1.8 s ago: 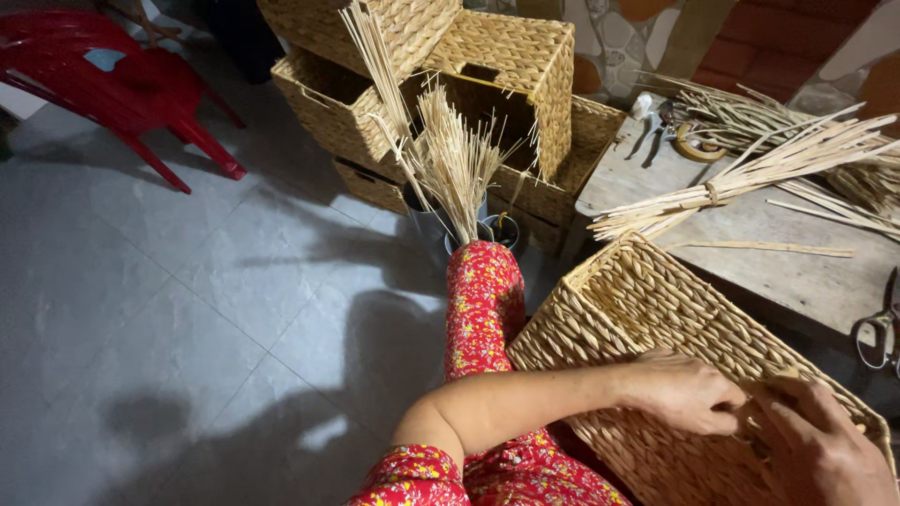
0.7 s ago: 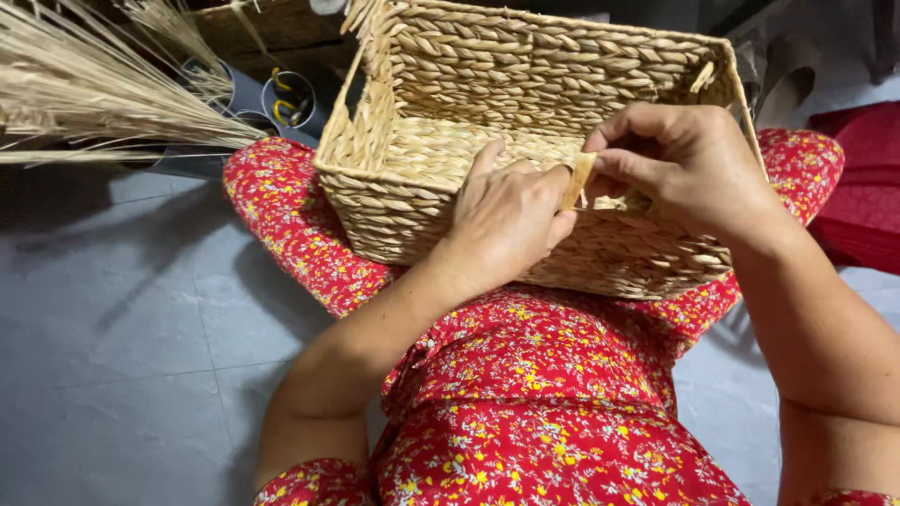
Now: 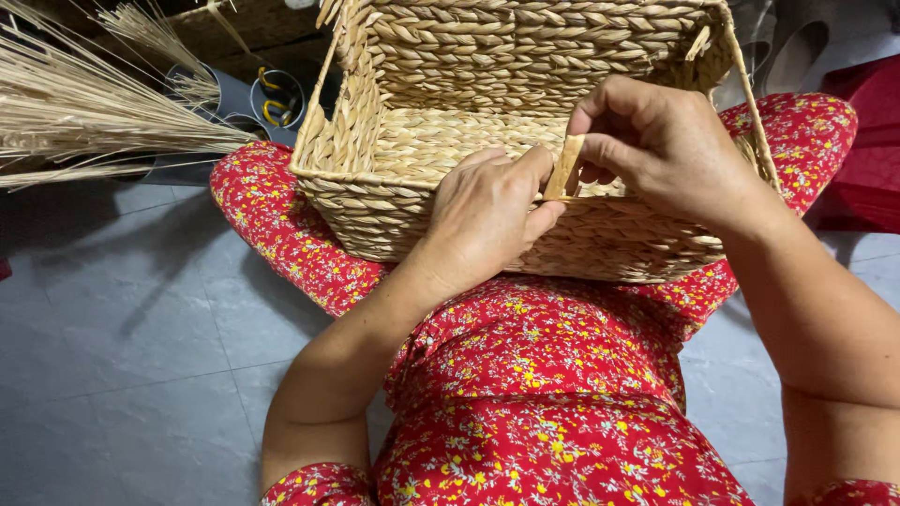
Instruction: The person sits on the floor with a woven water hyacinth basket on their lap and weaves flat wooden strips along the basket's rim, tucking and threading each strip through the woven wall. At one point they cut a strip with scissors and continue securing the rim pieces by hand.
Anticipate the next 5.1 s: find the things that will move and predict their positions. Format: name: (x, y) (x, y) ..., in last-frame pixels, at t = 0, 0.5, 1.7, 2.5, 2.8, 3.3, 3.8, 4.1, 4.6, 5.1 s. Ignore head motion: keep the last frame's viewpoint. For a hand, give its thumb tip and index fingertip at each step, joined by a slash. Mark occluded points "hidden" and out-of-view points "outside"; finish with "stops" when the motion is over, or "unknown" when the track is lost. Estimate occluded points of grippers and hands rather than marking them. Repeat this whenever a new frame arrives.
short flat weaving strip: (565, 166) (565, 167) (592, 233) (576, 133) (586, 167) (581, 188) (591, 210) (587, 203) (590, 233) (597, 154)
left hand: (556, 209)/(542, 177) (556, 211)/(540, 181) (562, 192)/(548, 178) (574, 177)/(557, 190) (579, 206)/(571, 184) (568, 212)/(557, 186) (567, 175)/(547, 184) (576, 179)/(553, 180) (563, 201)/(587, 189) (582, 201)/(566, 194)
right hand: (573, 143)/(576, 133) (580, 142)/(570, 131) (635, 279)/(635, 279) (609, 121)/(567, 101) (604, 145)/(592, 135) (591, 177)/(588, 174) (615, 227)/(617, 196) (611, 227)/(621, 225) (609, 279)/(613, 284) (628, 148)/(593, 126)

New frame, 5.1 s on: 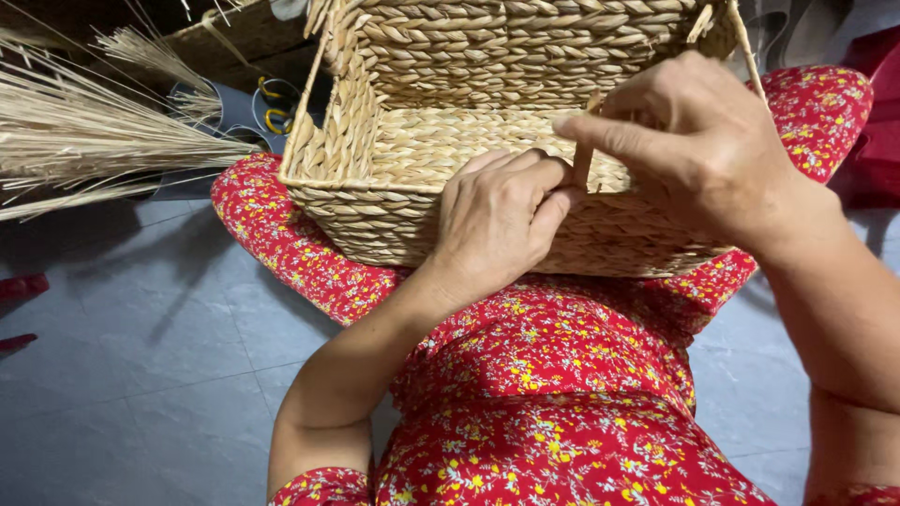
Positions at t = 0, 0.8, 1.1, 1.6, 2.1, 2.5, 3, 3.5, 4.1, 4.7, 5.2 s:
short flat weaving strip: (585, 148) (576, 176) (582, 189) (576, 207) (591, 214) (604, 219) (589, 150) (589, 188) (602, 206) (597, 202) (602, 212)
left hand: (575, 196)/(558, 189) (572, 208)/(551, 177) (576, 207)/(559, 184) (580, 183)/(563, 185) (581, 176)/(560, 177) (578, 218)/(592, 195) (575, 184)/(565, 187) (591, 213)/(573, 194) (587, 199)/(574, 189) (586, 184)/(575, 187) (575, 211)/(586, 190)
right hand: (618, 138)/(578, 118) (585, 163)/(576, 156) (589, 178)/(581, 171) (592, 227)/(592, 208) (575, 222)/(576, 212) (632, 228)/(642, 238) (622, 167)/(588, 142) (614, 182)/(610, 163) (620, 197)/(612, 185) (628, 222)/(618, 207) (604, 230)/(626, 223)

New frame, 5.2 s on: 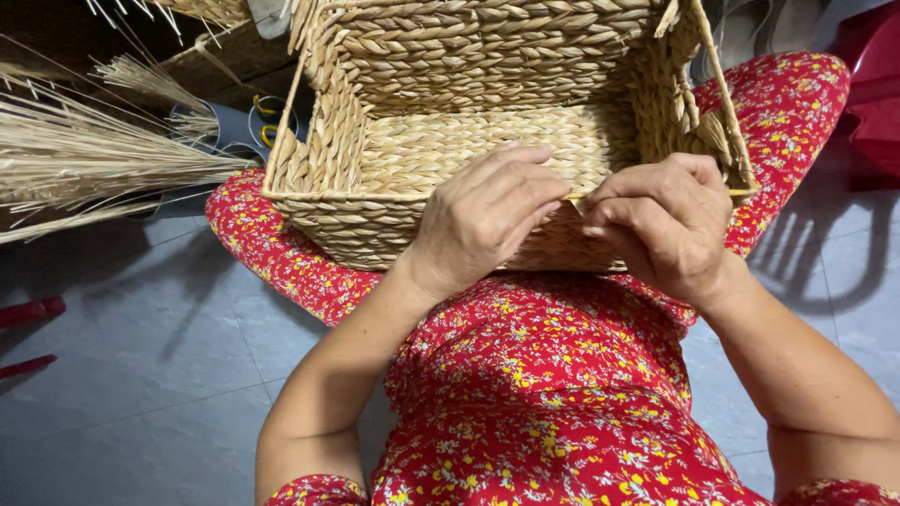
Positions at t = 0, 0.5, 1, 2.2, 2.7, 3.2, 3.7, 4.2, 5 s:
woven water hyacinth basket: (506, 129) (501, 134) (490, 133) (495, 107) (488, 111) (497, 101) (493, 104) (492, 112) (491, 112)
short flat weaving strip: (578, 205) (579, 182) (582, 171) (567, 156) (565, 149) stops
left hand: (552, 206)/(560, 184) (571, 204)/(567, 183) (583, 186)/(570, 174) outside outside outside outside outside outside
right hand: (582, 223)/(602, 215) (584, 177)/(603, 167) (579, 186)/(600, 169) (567, 161)/(595, 177) (566, 156)/(593, 173) (567, 158)/(592, 173) stops

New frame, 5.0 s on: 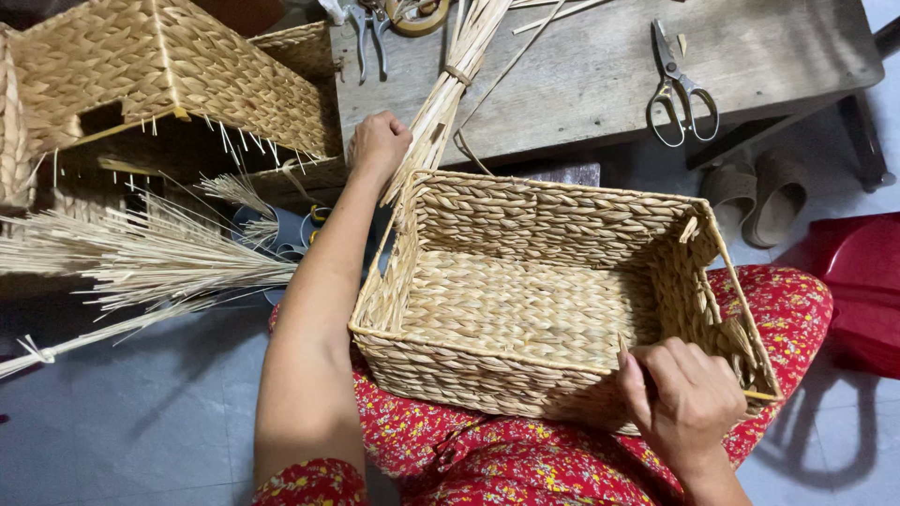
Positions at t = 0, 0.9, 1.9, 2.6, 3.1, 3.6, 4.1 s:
woven water hyacinth basket: (555, 302) (556, 305) (560, 323) (560, 323) (568, 325) (560, 321) (557, 318)
short flat weaving strip: (622, 344) (624, 342) (634, 351) (634, 351) (628, 393) (632, 414) (632, 414)
long flat weaving strip: hidden (407, 138) (433, 325) outside (717, 431) (694, 411) (699, 415)
left hand: (408, 126)/(407, 127) (394, 146)/(393, 151) (386, 406)/(393, 404) (594, 461)/(598, 438) (634, 417)/(646, 415) (616, 387)/(625, 374) (631, 388)/(625, 377)
right hand: (624, 351)/(642, 365) (624, 347)/(644, 361) (677, 419)/(679, 387) outside (773, 450)/(779, 445) (736, 422)/(744, 411) (722, 423)/(751, 418)

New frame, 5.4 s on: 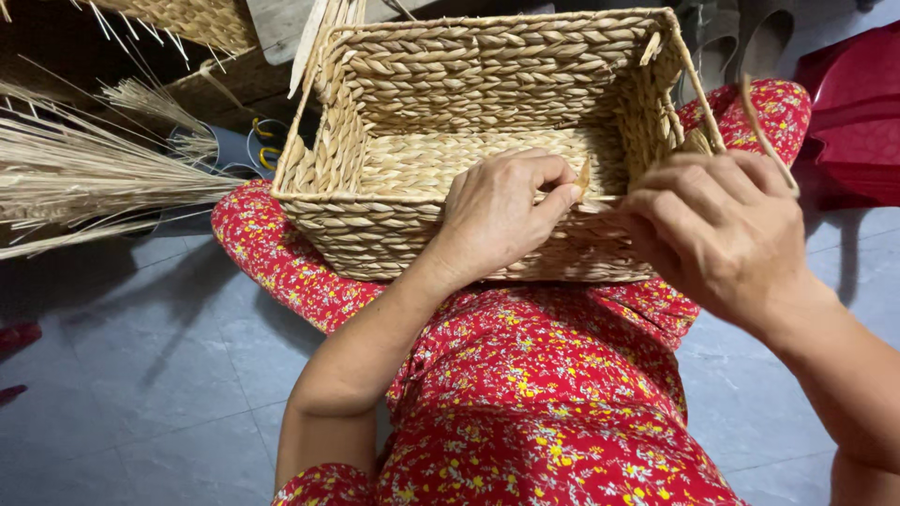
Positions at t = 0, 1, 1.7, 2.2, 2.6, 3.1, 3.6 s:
short flat weaving strip: (584, 176) (605, 182) stops
long flat weaving strip: (766, 141) (659, 50) (643, 103) (608, 94) (605, 89) (590, 127) (628, 358)
right hand: (632, 216)/(638, 202) outside outside/(668, 20) (606, 87)/(600, 98) (592, 142)/(582, 143) (594, 243)/(600, 230) (597, 274)/(579, 244)

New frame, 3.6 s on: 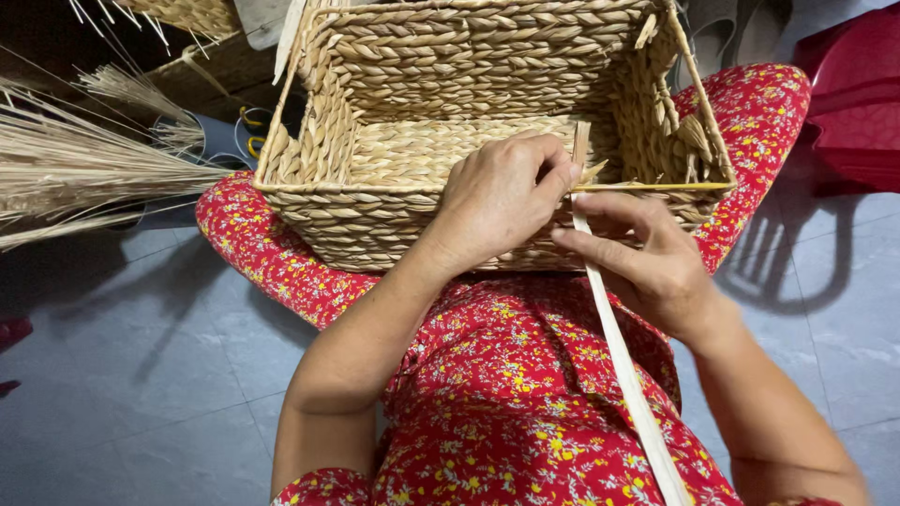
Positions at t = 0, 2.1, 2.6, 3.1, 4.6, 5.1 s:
long flat weaving strip: (619, 351) (645, 97) (627, 98) (599, 131) (637, 128) (647, 87)
left hand: (573, 166)/(552, 174) (590, 200)/(581, 181) (583, 204)/(566, 170) (585, 167)/(565, 179) (590, 197)/(585, 178) (600, 184)/(579, 177)

